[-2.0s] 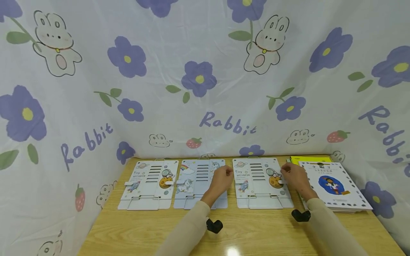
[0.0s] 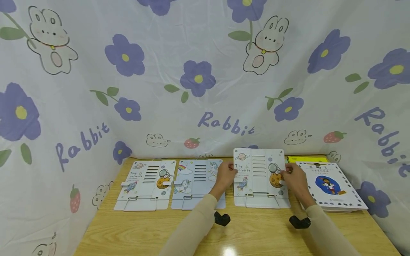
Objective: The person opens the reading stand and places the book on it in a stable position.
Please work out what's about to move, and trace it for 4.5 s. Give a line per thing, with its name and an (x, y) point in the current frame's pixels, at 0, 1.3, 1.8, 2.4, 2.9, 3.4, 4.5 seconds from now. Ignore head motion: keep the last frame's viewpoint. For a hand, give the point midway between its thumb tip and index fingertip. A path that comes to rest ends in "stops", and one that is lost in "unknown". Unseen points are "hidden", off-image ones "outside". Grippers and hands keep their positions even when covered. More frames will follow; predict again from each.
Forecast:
white space-themed reading stand: (260, 178) (258, 172) (256, 174) (252, 175) (249, 175) (248, 174) (249, 181)
left hand: (230, 166) (228, 155) (229, 151) (231, 148) (233, 146) (235, 146) (254, 165)
right hand: (276, 167) (275, 172) (270, 176) (260, 184) (252, 186) (247, 188) (246, 190)

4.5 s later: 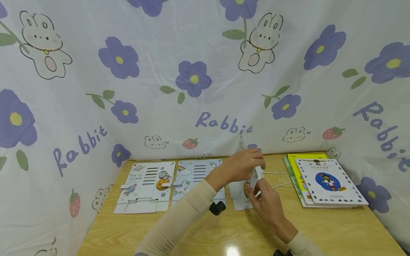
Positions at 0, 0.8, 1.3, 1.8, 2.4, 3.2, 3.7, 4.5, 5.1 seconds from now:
right hand: (245, 189) (246, 188) (266, 166) (277, 168) (282, 179) (280, 180) (280, 174) (269, 169) (261, 177)

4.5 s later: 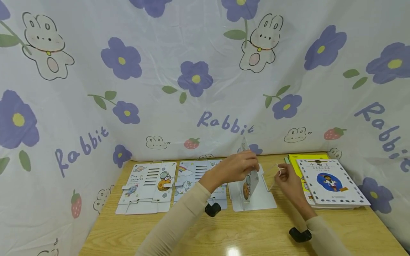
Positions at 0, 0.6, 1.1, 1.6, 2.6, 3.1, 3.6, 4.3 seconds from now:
left hand: (250, 168) (251, 169) (255, 169) (261, 171) (267, 173) (268, 174) (269, 172) (249, 154)
right hand: (270, 169) (263, 177) (256, 179) stops

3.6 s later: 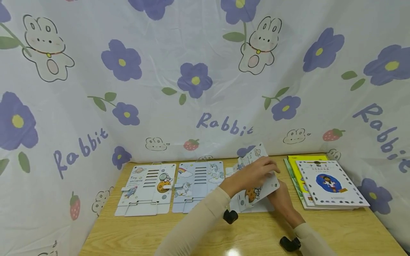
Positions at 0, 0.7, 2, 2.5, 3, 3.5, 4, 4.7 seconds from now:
white space-themed reading stand: (256, 183) (256, 180) (256, 180) (258, 180) (260, 180) (261, 178) (262, 176) (263, 173)
left hand: (268, 173) (248, 155) (233, 163) (232, 165) (230, 164) (230, 165) stops

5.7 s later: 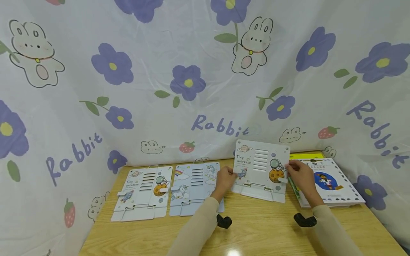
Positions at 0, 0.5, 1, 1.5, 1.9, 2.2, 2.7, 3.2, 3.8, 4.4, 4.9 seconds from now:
white space-themed reading stand: (261, 170) (259, 169) (256, 168) (252, 165) (251, 164) (250, 164) (249, 164) (251, 164) (248, 158) stops
left hand: (229, 172) (228, 174) (226, 173) (225, 173) (226, 173) (226, 173) (226, 172) (226, 171) (224, 165) (256, 171) (273, 178)
right hand: (279, 163) (276, 159) (271, 156) (269, 153) (269, 152) (269, 152) (269, 152) (270, 152) (282, 159) (309, 164) (329, 172)

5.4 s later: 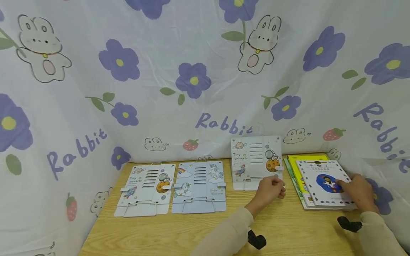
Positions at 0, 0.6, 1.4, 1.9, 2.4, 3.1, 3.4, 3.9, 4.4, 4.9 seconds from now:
white book with blue circle picture: (329, 183) (329, 181) (326, 174) (309, 165) (296, 158) (282, 155) (276, 152) (265, 148) (261, 144) (260, 146)
left hand: (276, 183) (274, 181) (275, 172) (268, 164) (264, 158) (255, 153) (249, 150) (240, 145) (237, 143) (236, 145)
right hand: (337, 181) (340, 179) (342, 167) (324, 158) (308, 151) (293, 148) (286, 145) (277, 144) (273, 142) (272, 143)

